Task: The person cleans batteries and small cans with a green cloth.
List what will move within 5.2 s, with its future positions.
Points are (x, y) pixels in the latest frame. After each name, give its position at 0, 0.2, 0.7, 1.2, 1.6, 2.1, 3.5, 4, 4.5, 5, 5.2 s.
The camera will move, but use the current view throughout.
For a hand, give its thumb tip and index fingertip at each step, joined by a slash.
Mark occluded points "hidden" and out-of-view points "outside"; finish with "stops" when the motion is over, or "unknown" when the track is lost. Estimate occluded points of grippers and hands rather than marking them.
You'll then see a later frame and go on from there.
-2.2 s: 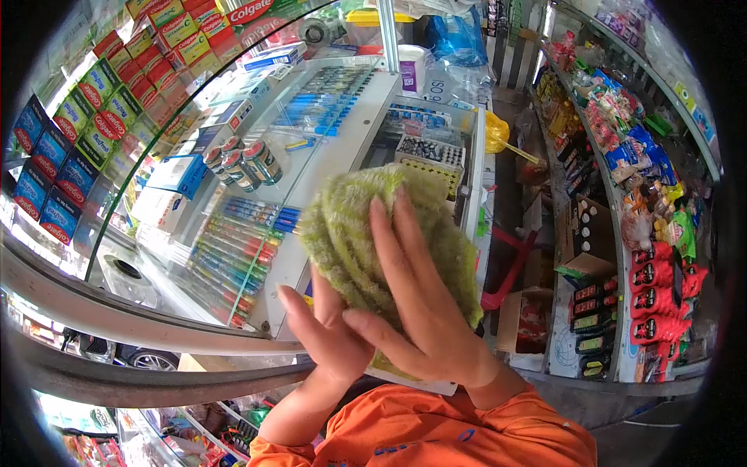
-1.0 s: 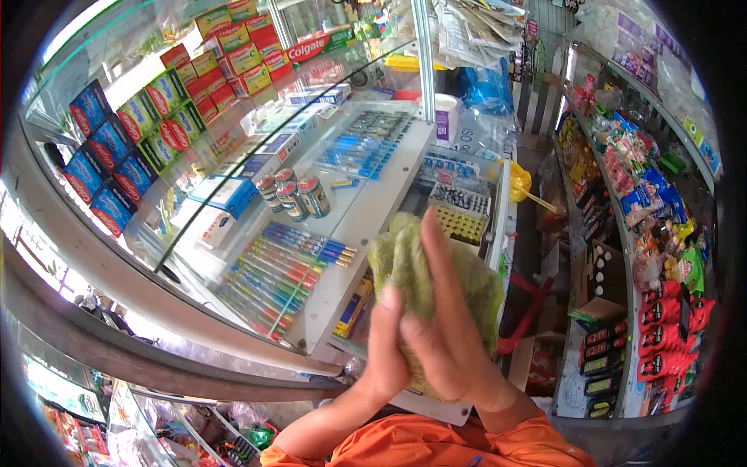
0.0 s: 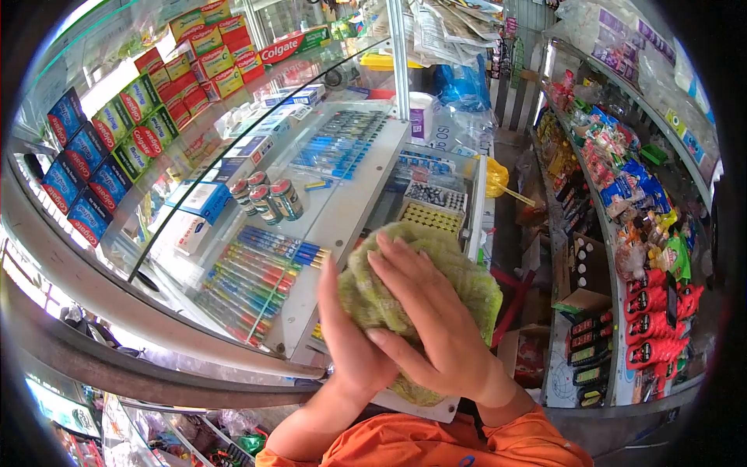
green cloth: (414, 292) (393, 285) (404, 308) (408, 296) (457, 287) (384, 286) (430, 359) stops
pair of yellow batteries: hidden hidden hidden hidden (369, 295) (335, 287) (417, 299) (452, 268) (445, 270) stops
left hand: (322, 265)/(380, 236) (304, 264)/(364, 237) (446, 354)/(423, 295) (459, 347)/(403, 267) (382, 279)/(361, 252) (359, 282)/(300, 245) (437, 320)/(379, 238) (430, 307)/(397, 249) (428, 307)/(415, 268) (433, 315)/(424, 294) (433, 313)/(422, 293)
right hand: (380, 333)/(377, 255) (403, 318)/(396, 264) (404, 312)/(389, 275) (433, 271)/(418, 239) (504, 256)/(490, 226) (391, 345)/(387, 288) (429, 329)/(430, 273) (448, 282)/(464, 248) (439, 253)/(448, 221) (311, 222)/(309, 185) (287, 215)/(287, 180)

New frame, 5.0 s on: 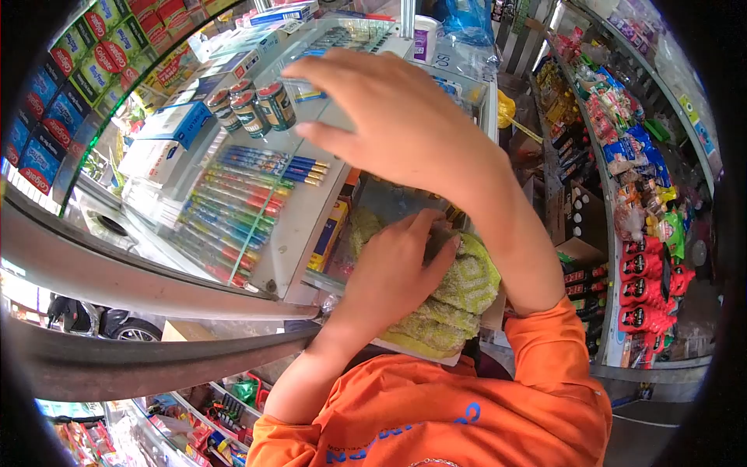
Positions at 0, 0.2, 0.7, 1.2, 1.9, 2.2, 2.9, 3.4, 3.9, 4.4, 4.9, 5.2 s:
green cloth: (449, 298) (449, 298) (449, 298) (449, 298) (482, 203) (505, 205) (506, 174) (483, 207) (496, 226) (428, 200) (493, 245) (450, 207)
pair of dark green batteries with red tops: (264, 111) (261, 109) (387, 136) (403, 199) (448, 223) (478, 240) (513, 256) (512, 255) (521, 272) (501, 281) (480, 289) (467, 294)
left hand: (452, 243)/(440, 218) (452, 241)/(439, 216) (429, 215)/(342, 168) (431, 218)/(406, 193) (457, 262)/(413, 185) (490, 343)/(447, 177) (517, 372)/(475, 201) (528, 382)/(486, 215) (540, 339)/(500, 242) (387, 269)/(425, 228) (475, 277)/(479, 245) (408, 240)/(452, 200)
right hand: (310, 121)/(310, 77) (277, 121)/(278, 81) (401, 150)/(404, 118) (440, 215)/(430, 165) (478, 249)/(484, 190) (492, 284)/(516, 179) (581, 207)/(530, 135) (581, 227)/(512, 189) (595, 275)/(605, 204) (484, 297)/(425, 253) (613, 222)/(545, 256) (510, 252)/(478, 241)

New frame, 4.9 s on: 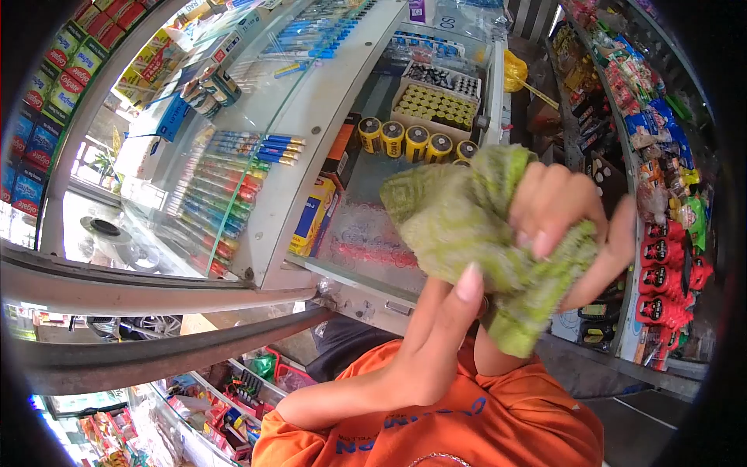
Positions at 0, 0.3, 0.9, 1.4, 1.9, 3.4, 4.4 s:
green cloth: (484, 233) (424, 187) (533, 244) (446, 218) (428, 234) (434, 280) (443, 286)
pair of dark green batteries with red tops: (467, 289) (449, 296) (382, 321) (346, 332) (327, 268) (353, 204) (322, 219)
left hand: (457, 273)/(475, 228) (353, 235)/(434, 176) (521, 319)/(513, 256) (309, 313)/(287, 255) (282, 267)/(286, 224) (469, 297)/(434, 260) (459, 272)/(408, 223)
right hand: (639, 214)/(548, 254) (495, 251)/(457, 232) (640, 234)/(614, 225) (356, 356)/(398, 278) (398, 327)/(436, 283) (381, 191)/(351, 172) (356, 205)/(342, 177)

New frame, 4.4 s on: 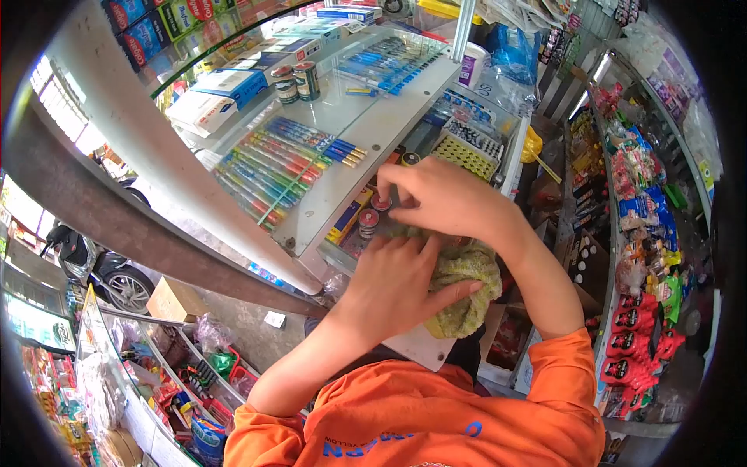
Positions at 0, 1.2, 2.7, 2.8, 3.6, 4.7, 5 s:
green cloth: (461, 280) (452, 293) (587, 300) (572, 250) (523, 275) (538, 246) (531, 276)
pair of dark green batteries with red tops: (296, 83) (414, 202) (427, 233) hidden hidden (516, 275) (526, 293)
left hand: (468, 280)/(433, 238) (401, 206)/(441, 198) (477, 293)/(474, 242) (465, 290)/(468, 243) (413, 235)/(424, 204) (512, 298)/(503, 250) (529, 324)/(513, 255)
right hand: (397, 213)/(393, 188) (438, 202)/(415, 160) (539, 309)/(491, 169) (471, 278)/(426, 213) (583, 214)/(565, 203) (561, 254)/(528, 239) (615, 276)/(568, 289)

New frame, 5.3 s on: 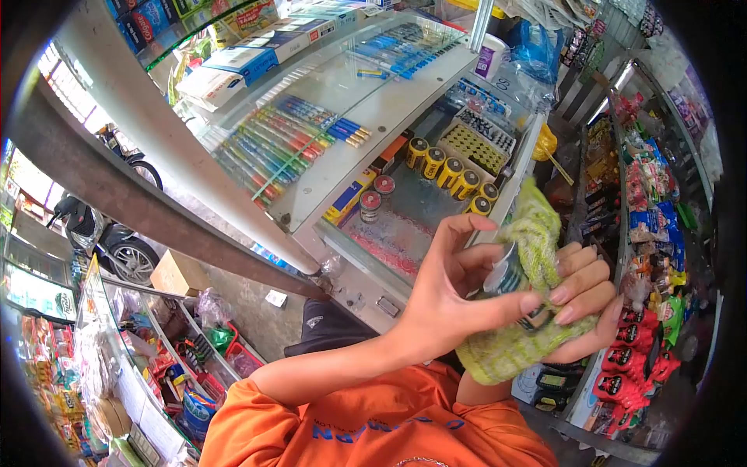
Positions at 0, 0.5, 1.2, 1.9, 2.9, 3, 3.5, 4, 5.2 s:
green cloth: (525, 292) (499, 293) (517, 300) (516, 331) (523, 274) (526, 280) (468, 284) (481, 279) (487, 292)
pair of dark green batteries with red tops: (514, 284) (505, 295) (504, 305) (503, 313) (456, 280) (474, 289) (404, 219) (407, 202) hidden
left hand: (529, 306)/(496, 228) (524, 318)/(492, 217) (538, 339)/(497, 237) (525, 339)/(499, 252) (503, 308)/(495, 232) (514, 312)/(511, 217) (451, 232)/(443, 171) (423, 236)/(407, 207) (445, 246)/(449, 222)
right hand: (619, 311)/(566, 315) (543, 382)/(512, 248) (526, 364)/(518, 304) (579, 252)/(550, 282) (592, 236)/(568, 208) (595, 247)/(570, 197) (487, 231)/(493, 189) (513, 223)/(510, 199) (518, 233)/(507, 215)

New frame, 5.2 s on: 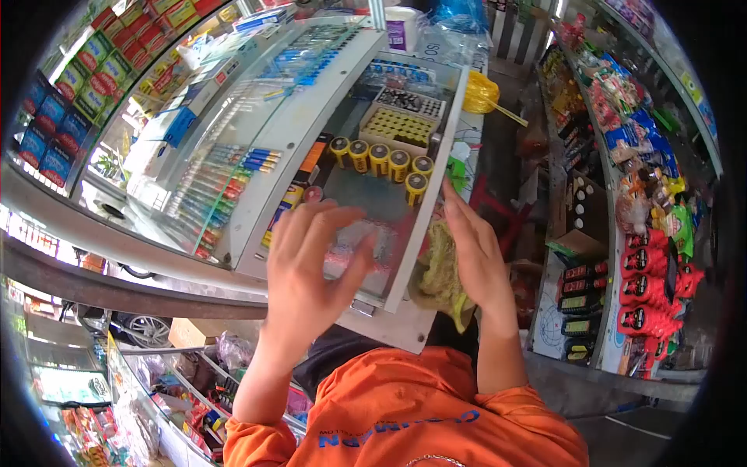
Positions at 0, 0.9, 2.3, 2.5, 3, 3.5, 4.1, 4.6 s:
green cloth: (441, 271) (381, 265) (270, 304) (253, 326) (295, 325) (354, 302) (359, 285) (373, 277)
pair of yellow batteries: (418, 179) (361, 153) hidden hidden hidden hidden hidden hidden
pair of dark green batteries with red tops: (312, 196) (291, 207) hidden hidden hidden hidden hidden hidden
glass drawer with white frame: (371, 181) (352, 164) (324, 180) stops
small silver rectangular battery: (363, 308) (363, 308) (363, 308) (363, 308) (364, 305) (381, 256) (381, 265) (386, 248)
left hand: (363, 241)/(353, 218) (392, 300)/(392, 297) (265, 325)/(257, 298) (235, 354)/(240, 318) (275, 356)/(285, 319) (352, 319)/(334, 286) (350, 289)/(346, 259) (358, 284)/(349, 253)
right hand: (449, 201)/(445, 184) (368, 181)/(387, 159) (404, 223)/(382, 211) (399, 254)/(391, 239) (372, 315)/(373, 297) (388, 277)/(381, 268) (390, 285)/(384, 263) (402, 278)/(392, 256)

